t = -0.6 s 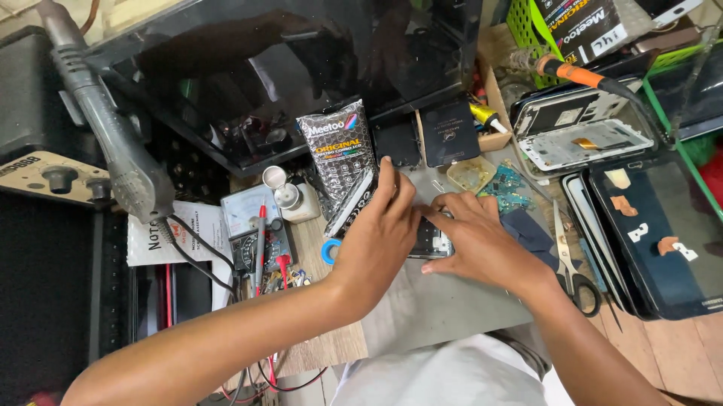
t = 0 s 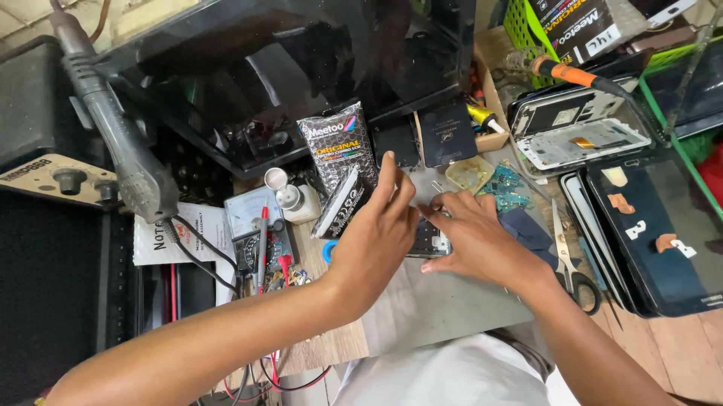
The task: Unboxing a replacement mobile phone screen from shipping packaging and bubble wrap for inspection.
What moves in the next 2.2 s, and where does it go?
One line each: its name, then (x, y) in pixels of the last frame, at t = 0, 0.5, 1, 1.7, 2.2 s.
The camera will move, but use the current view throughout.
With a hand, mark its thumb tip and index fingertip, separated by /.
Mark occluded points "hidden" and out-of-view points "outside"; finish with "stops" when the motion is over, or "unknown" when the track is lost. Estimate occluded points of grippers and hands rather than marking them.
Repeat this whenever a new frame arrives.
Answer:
black bubble-wrap screen package with gold emblem: (361, 212) (346, 220) (389, 285) (58, 320) (89, 271)
left hand: (387, 233)/(401, 207) (369, 227)/(391, 207) (365, 268)/(398, 255) (83, 325)/outside (88, 280)/(56, 289)
right hand: (425, 272)/(429, 223) (422, 274)/(424, 215) (423, 267)/(412, 207) stops

